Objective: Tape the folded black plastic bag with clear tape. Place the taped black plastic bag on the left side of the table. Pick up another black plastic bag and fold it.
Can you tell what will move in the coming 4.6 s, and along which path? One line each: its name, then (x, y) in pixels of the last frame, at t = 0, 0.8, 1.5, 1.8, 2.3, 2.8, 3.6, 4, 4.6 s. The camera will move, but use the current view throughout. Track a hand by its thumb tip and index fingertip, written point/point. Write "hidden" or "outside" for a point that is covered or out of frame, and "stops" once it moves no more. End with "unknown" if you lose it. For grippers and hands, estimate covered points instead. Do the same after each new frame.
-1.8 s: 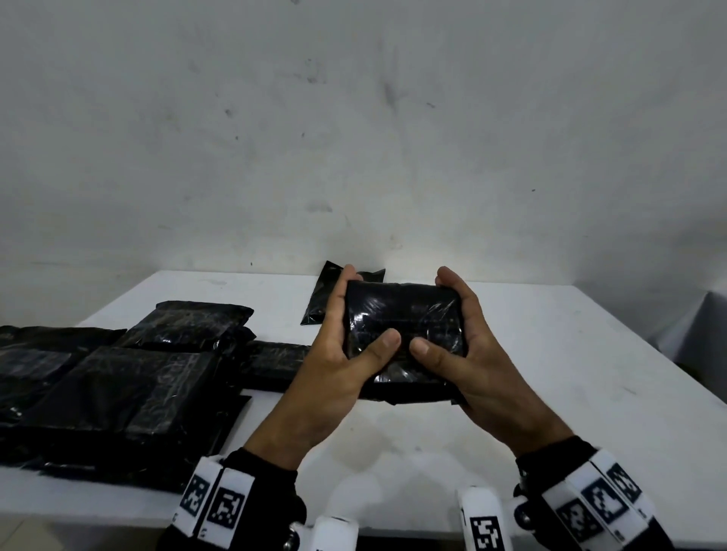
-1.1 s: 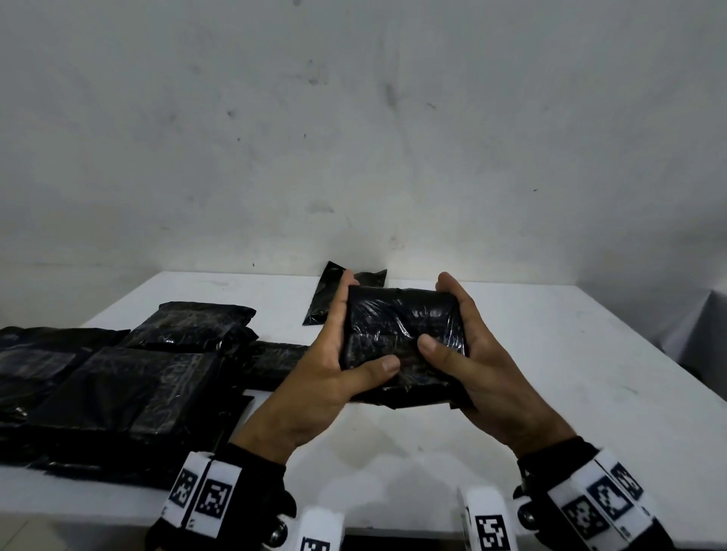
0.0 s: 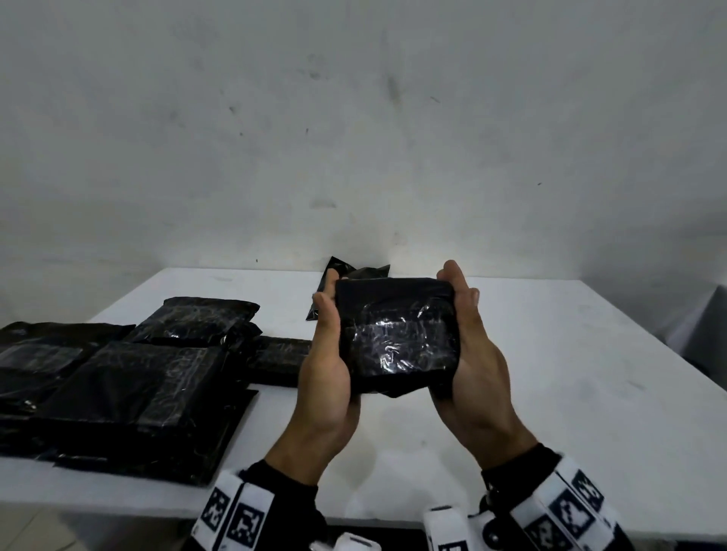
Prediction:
taped black plastic package: (398, 335) (363, 363) (296, 337) (284, 335) (277, 336) (280, 337) (291, 333) stops
left hand: (322, 294)/(347, 262) (367, 386)/(311, 295) (276, 354)/(275, 315) (272, 368)/(273, 327) (267, 366)/(262, 333) (280, 365)/(279, 332) (329, 257)/(317, 262) (331, 279)/(317, 282) (341, 276)/(334, 284)
right hand: (467, 295)/(445, 268) (397, 350)/(405, 298) (311, 327)/(326, 309) (298, 321)/(311, 312) (287, 338)/(312, 310) (288, 336)/(313, 310) (381, 280)/(384, 283) (379, 272)/(384, 277) (387, 288)/(383, 285)

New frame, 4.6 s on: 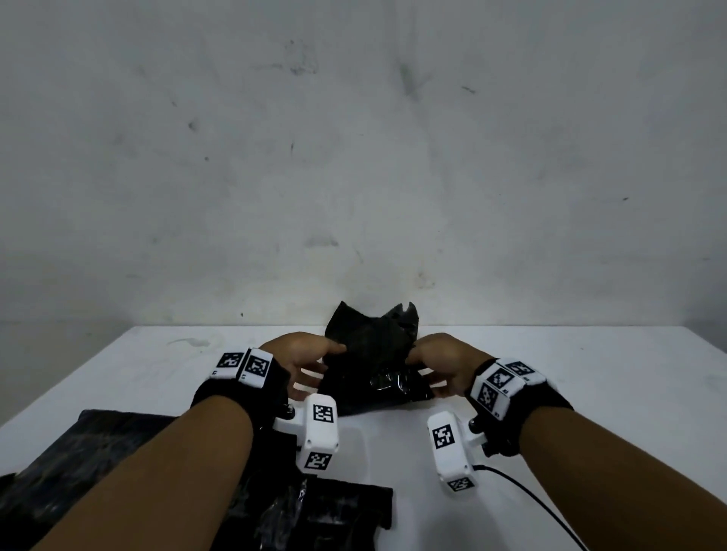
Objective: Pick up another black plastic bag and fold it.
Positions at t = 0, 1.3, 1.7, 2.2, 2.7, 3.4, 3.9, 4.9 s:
black plastic bag: (373, 360) outside outside outside outside outside outside outside
left hand: (346, 351)/(336, 362) outside outside outside outside outside outside outside
right hand: (414, 368)/(407, 363) outside outside outside outside outside outside outside

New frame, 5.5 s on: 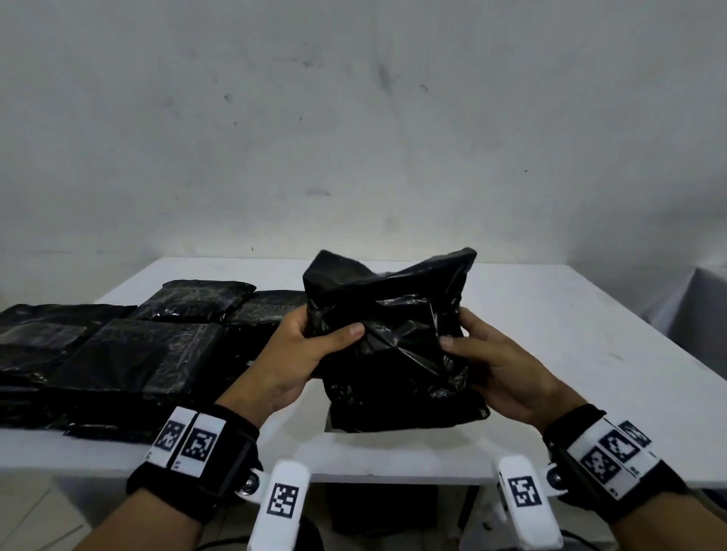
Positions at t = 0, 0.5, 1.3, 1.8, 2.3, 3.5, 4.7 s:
black plastic bag: (394, 344) (400, 339) (409, 337) (399, 339) (390, 379) (378, 350) (380, 344)
left hand: (358, 330)/(356, 307) (356, 325)/(360, 297) (360, 363)/(356, 323) (348, 370)/(342, 330) (344, 343)/(349, 329) (324, 315)/(334, 297) (433, 269)/(427, 264)
right hand: (436, 343)/(422, 311) (438, 344)/(426, 311) (442, 365)/(437, 319) (436, 384)/(433, 323) (433, 375)/(422, 338) (442, 286)/(445, 258) (429, 374)/(429, 329)

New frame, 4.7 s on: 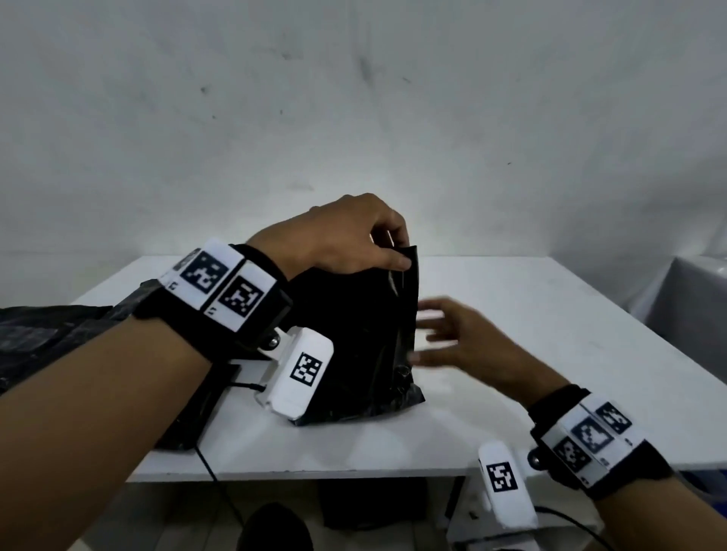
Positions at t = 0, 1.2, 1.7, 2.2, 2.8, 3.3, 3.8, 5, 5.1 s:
black plastic bag: (358, 339) (343, 326) (366, 325) (370, 330) (370, 332) (371, 350) (372, 354) (367, 351) (371, 346)
left hand: (410, 262)/(404, 256) (375, 235)/(364, 205) (311, 326)/(314, 310) (303, 313)/(310, 314) (293, 307)/(297, 303) (300, 302)/(311, 309) (313, 344)/(304, 310) (378, 364)/(390, 288) (371, 363)/(386, 291)
right hand: (409, 367)/(410, 323) (385, 320)/(379, 301) (408, 319)/(403, 300) (430, 310)/(431, 314) (437, 301)/(429, 301) (434, 309)/(424, 305) (435, 344)/(429, 311) (386, 351)/(402, 282) (383, 345)/(396, 276)

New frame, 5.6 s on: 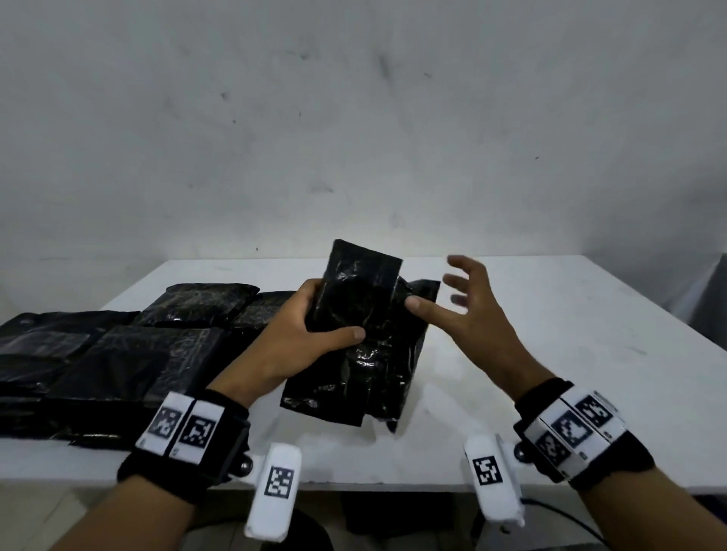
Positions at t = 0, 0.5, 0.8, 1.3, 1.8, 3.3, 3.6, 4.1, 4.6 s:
black plastic bag: (361, 337) (370, 356) (371, 357) (375, 357) (379, 377) (359, 388) (354, 388) (355, 418) (356, 421)
left hand: (363, 334)/(347, 290) (369, 354)/(311, 283) (365, 371)/(364, 319) (368, 375)/(363, 323) (368, 400)/(363, 343) (366, 424)/(364, 349) (366, 434)/(365, 357) (314, 343)/(308, 311) (320, 329)/(321, 316)
right hand: (406, 305)/(445, 257) (381, 354)/(421, 304) (382, 353)/(417, 309) (385, 357)/(410, 310) (430, 287)/(436, 267) (392, 377)/(390, 339) (386, 376)/(383, 339) (373, 411)/(379, 343) (376, 406)/(374, 348)

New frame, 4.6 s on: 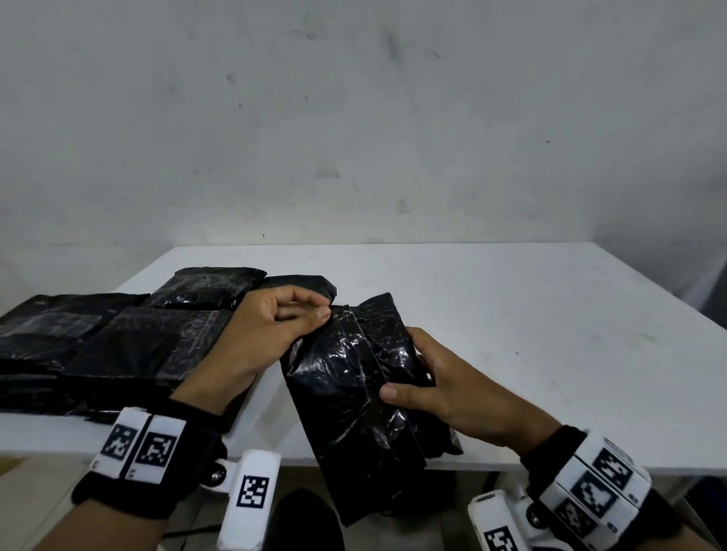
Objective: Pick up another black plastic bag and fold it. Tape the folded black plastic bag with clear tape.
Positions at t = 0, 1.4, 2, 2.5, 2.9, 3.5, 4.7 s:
black plastic bag: (363, 400) (480, 318) (638, 293) (612, 278) (613, 267) (606, 264) (540, 256)
left hand: (328, 310)/(328, 297) (488, 340)/(481, 284) (655, 310)/(614, 262) (609, 298)/(599, 261) (622, 289)/(598, 259) (617, 287)/(590, 256) (543, 281)/(533, 235)
right hand: (383, 385)/(381, 330) (560, 389)/(545, 333) outside/(726, 282) (664, 284)/(678, 297) (657, 286)/(667, 286) (664, 276)/(664, 268) (640, 198)/(655, 135)

